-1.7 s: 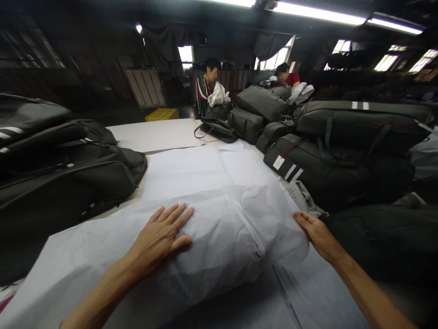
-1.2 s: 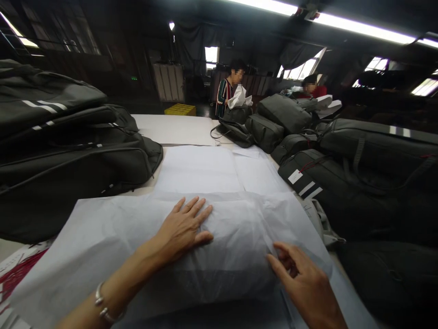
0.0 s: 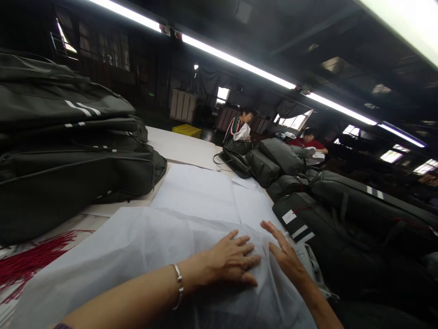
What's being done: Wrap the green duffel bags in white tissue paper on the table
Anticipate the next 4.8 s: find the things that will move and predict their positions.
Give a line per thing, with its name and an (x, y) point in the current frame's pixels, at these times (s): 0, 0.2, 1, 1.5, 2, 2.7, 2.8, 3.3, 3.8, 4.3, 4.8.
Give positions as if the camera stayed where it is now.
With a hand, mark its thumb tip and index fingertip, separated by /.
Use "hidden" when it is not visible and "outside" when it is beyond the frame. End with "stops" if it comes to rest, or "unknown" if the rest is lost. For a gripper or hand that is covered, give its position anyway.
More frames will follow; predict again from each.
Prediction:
duffel bag wrapped in white tissue paper: (168, 270) (169, 271) (168, 275) (167, 284) (163, 282) (161, 281) (160, 282) (165, 279) (170, 277) (165, 275) (170, 271)
left hand: (259, 290)/(260, 260) (262, 291)/(263, 258) (262, 282)/(256, 247) (261, 277)/(257, 246) (262, 277)/(255, 248) (261, 270)/(248, 246) (261, 269)/(248, 245) (259, 273)/(256, 250) (258, 274)/(251, 258) (261, 271)/(251, 256) (260, 305)/(263, 263)
right hand: (269, 241)/(262, 224) (266, 241)/(260, 233) (278, 246)/(277, 245) (276, 325)/(279, 317) (277, 309)/(282, 322) (273, 309)/(279, 314) (270, 305)/(276, 306) (272, 274)/(281, 270) (270, 259)/(272, 268) (256, 261)/(256, 255) (261, 257)/(251, 249)

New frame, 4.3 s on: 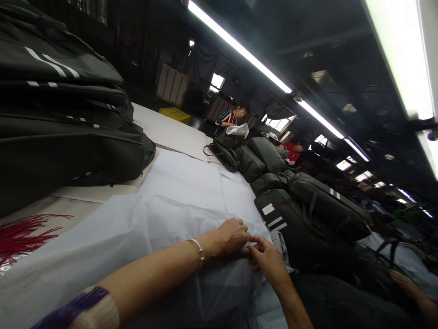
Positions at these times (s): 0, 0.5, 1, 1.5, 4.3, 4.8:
duffel bag wrapped in white tissue paper: (161, 260) (166, 257) (183, 264) (223, 268) hidden (259, 226)
left hand: (252, 254)/(243, 242) (249, 281)/(253, 248) (263, 304)/(258, 257) (259, 297)/(260, 258) unknown
right hand: (248, 246)/(247, 241) (251, 243)/(242, 236) (255, 228)/(253, 230) (254, 214)/(245, 229) unknown

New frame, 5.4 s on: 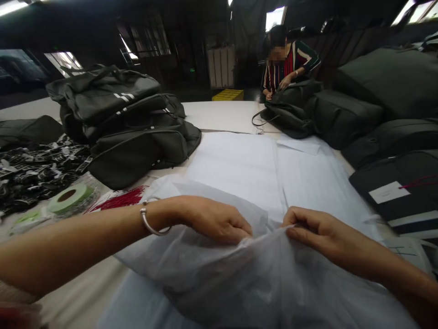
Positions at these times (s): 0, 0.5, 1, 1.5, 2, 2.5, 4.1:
duffel bag wrapped in white tissue paper: (257, 270) (242, 259) (235, 257) (243, 271) (247, 266) (247, 272) (240, 271)
left hand: (250, 244)/(248, 259) (167, 215)/(164, 213) (178, 178)/(175, 175) outside/(304, 266) (296, 321)/(293, 253) (290, 303)/(289, 249) (284, 269)/(280, 243)
right hand: (283, 229)/(291, 238) (288, 227)/(296, 235) (284, 229)/(290, 232) (280, 227)/(288, 230) (343, 247)/(320, 226) outside/(406, 318) outside

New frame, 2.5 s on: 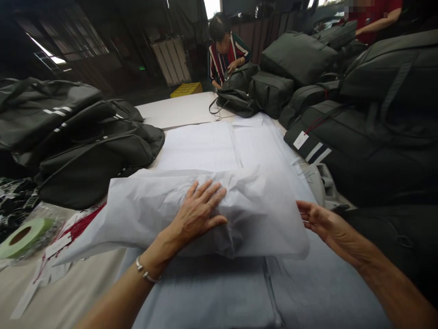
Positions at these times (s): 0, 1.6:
left hand: (227, 221)/(226, 192) (221, 203)/(221, 191)
right hand: (308, 208)/(293, 205) (335, 190)/(336, 195)

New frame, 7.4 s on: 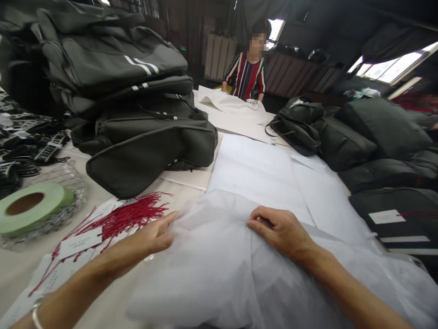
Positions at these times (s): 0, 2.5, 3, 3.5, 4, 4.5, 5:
duffel bag wrapped in white tissue paper: (264, 274) hidden hidden (298, 288) (252, 258) (242, 246) (249, 254)
right hand: (250, 222)/(252, 224) outside outside unknown

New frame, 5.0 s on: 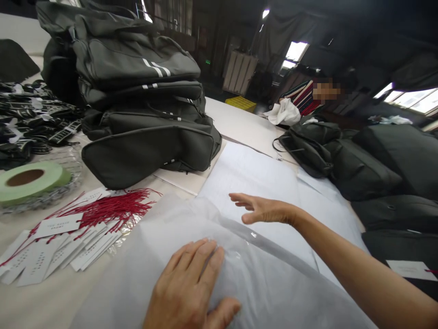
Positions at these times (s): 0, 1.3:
duffel bag wrapped in white tissue paper: (212, 279) (216, 263)
right hand: (241, 223)/(231, 197) (244, 222)/(236, 204)

